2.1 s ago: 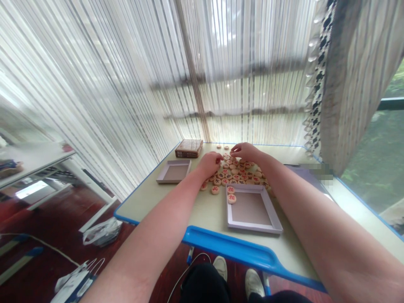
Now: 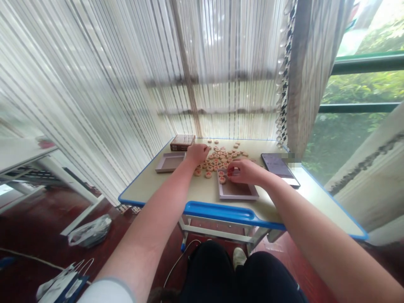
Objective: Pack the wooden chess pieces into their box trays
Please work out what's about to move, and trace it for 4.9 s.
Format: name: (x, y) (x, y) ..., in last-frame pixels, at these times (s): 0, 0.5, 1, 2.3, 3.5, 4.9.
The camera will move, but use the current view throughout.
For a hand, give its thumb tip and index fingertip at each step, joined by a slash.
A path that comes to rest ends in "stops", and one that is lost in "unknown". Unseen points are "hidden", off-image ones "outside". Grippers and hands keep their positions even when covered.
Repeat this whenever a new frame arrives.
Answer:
left hand: (209, 147)/(206, 152) (214, 154)/(210, 159) (215, 154)/(212, 157) (215, 167)/(218, 169) (212, 160)/(218, 161) (215, 159)/(218, 159)
right hand: (231, 177)/(229, 175) (234, 179)/(230, 177) (232, 179)/(232, 178) (223, 174)/(223, 172) (222, 173)/(222, 170) (224, 168)/(226, 169)

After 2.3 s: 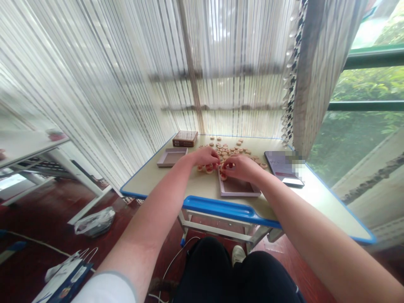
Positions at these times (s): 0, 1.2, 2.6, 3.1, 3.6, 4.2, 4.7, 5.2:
round wooden chess piece: hidden hidden hidden hidden (216, 153) (229, 150) (231, 170) (228, 174)
left hand: (216, 163)/(219, 166) (213, 156)/(220, 158) (217, 156)/(220, 155) (220, 157)/(218, 157) (220, 155)/(219, 152) (230, 155)/(229, 149) (220, 152)/(220, 151) (221, 155)/(220, 155)
right hand: (224, 170)/(224, 168) (223, 170)/(223, 167) (225, 164)/(227, 165) (236, 151)/(235, 145) (242, 150)/(241, 145) (231, 159)/(229, 152) (233, 171)/(232, 168) (232, 177)/(229, 173)

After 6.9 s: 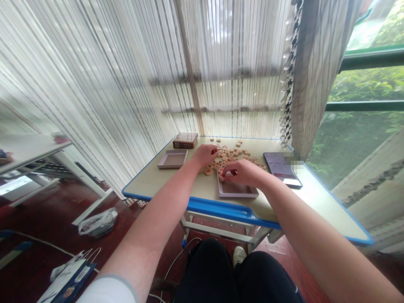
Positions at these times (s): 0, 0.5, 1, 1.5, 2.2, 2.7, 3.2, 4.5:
round wooden chess piece: hidden hidden hidden hidden (227, 151) (228, 150) (233, 173) (224, 181)
left hand: (218, 152)/(217, 155) (226, 158)/(223, 162) (225, 161)/(226, 159) (223, 158)/(222, 156) (227, 153)/(224, 151) (230, 151)/(228, 151) (222, 154)/(219, 157) (219, 155)/(217, 155)
right hand: (228, 177)/(224, 176) (237, 154)/(235, 152) (230, 165)/(226, 165) (231, 167)/(227, 166) (232, 156)/(230, 152) (232, 154)/(231, 150) (235, 174)/(236, 173) (228, 183)/(229, 181)

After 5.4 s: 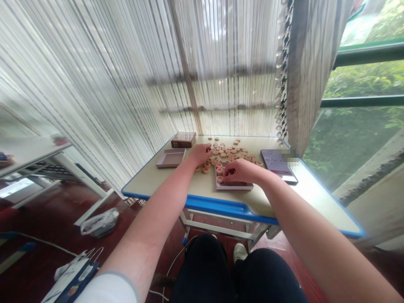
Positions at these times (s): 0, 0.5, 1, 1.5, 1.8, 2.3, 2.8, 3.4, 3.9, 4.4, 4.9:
round wooden chess piece: hidden hidden hidden hidden (250, 163) (250, 164) (241, 161) (230, 171) (221, 179) stops
right hand: (224, 181)/(228, 179) (248, 150)/(247, 147) (258, 157)/(255, 150) (248, 159)/(246, 159) (250, 165)/(254, 168) (257, 172)/(250, 168) (241, 162)/(240, 161) (229, 173)/(230, 169) (223, 181)/(219, 180) (225, 179)/(220, 178) (233, 174)/(230, 172)

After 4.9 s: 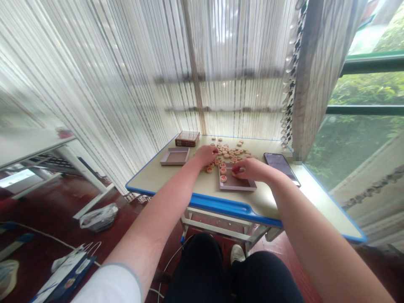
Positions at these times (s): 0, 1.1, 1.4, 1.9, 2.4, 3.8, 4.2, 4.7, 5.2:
round wooden chess piece: hidden hidden hidden hidden hidden (247, 161) (248, 157) (231, 177) (231, 182)
left hand: (217, 154)/(218, 154) (216, 153)/(217, 154) (216, 154)/(217, 154) (216, 155)/(217, 154) (216, 154)/(217, 155) (219, 153)/(220, 152) (213, 154)/(216, 152) (207, 165)/(211, 162) (211, 168)/(214, 163)
right hand: (237, 175)/(233, 173) (230, 176)/(226, 173) (228, 180)/(224, 178) (228, 178)/(221, 176) (227, 178)/(221, 176) (248, 162)/(245, 161) (247, 159)/(247, 158) (233, 178)/(233, 176) (236, 182)/(232, 181)

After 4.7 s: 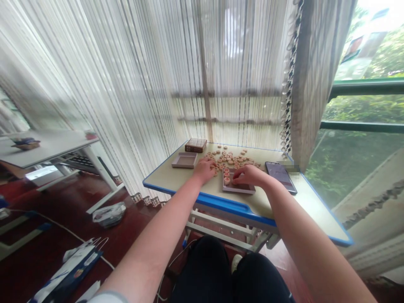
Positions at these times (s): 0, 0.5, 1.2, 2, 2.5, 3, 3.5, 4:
round wooden chess piece: (234, 180) (233, 184) (231, 184) (229, 185) stops

